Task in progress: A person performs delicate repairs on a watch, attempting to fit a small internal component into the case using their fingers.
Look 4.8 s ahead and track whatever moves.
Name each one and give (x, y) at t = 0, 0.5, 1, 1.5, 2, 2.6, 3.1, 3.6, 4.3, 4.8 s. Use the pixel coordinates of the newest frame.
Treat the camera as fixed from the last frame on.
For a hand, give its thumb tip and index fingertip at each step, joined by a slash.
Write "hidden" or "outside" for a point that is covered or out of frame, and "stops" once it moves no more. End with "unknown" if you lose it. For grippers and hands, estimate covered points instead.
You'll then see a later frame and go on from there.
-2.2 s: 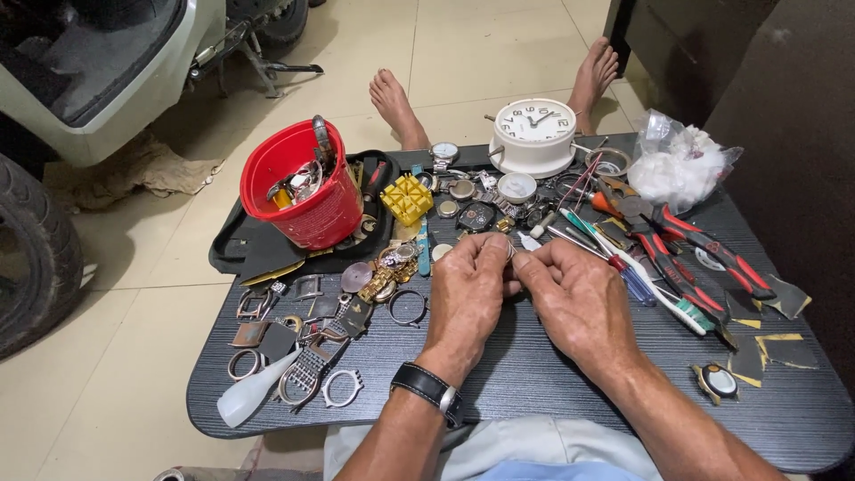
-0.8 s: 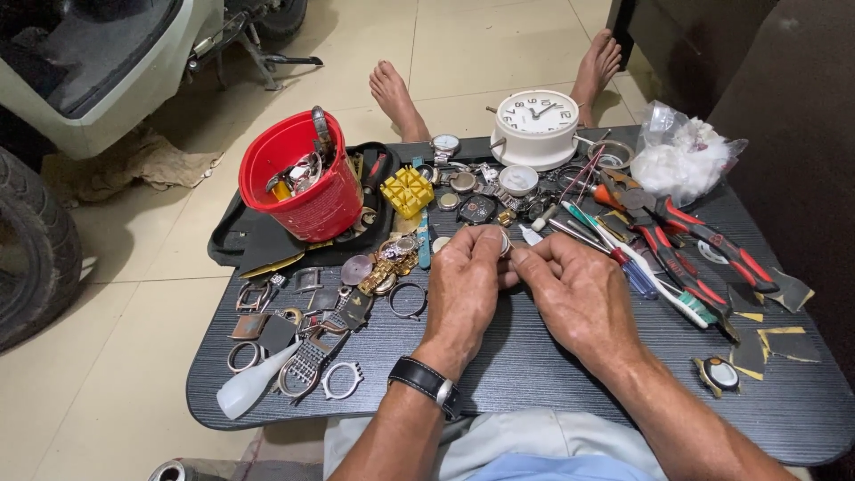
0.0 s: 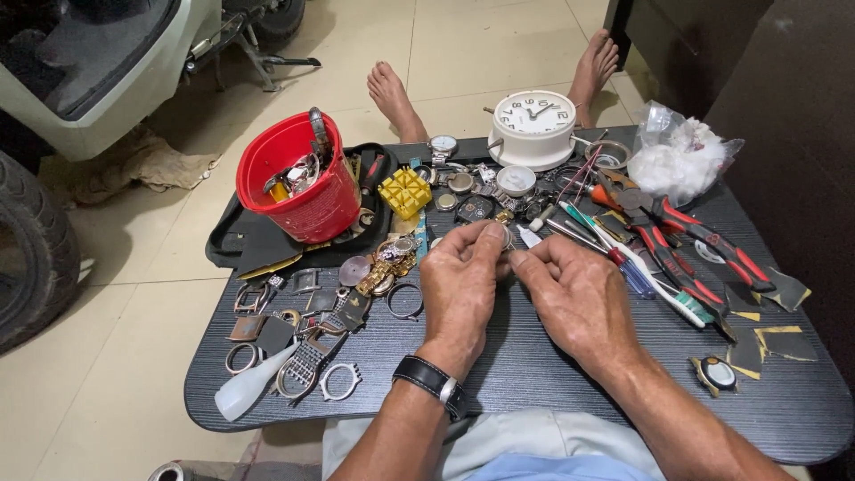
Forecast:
left hand: (497, 231)/(497, 227) (491, 232)/(490, 231) (488, 232)/(487, 230) (491, 236)/(491, 234) (486, 238)/(492, 232) (492, 241)/(506, 237) (480, 237)/(488, 231) stops

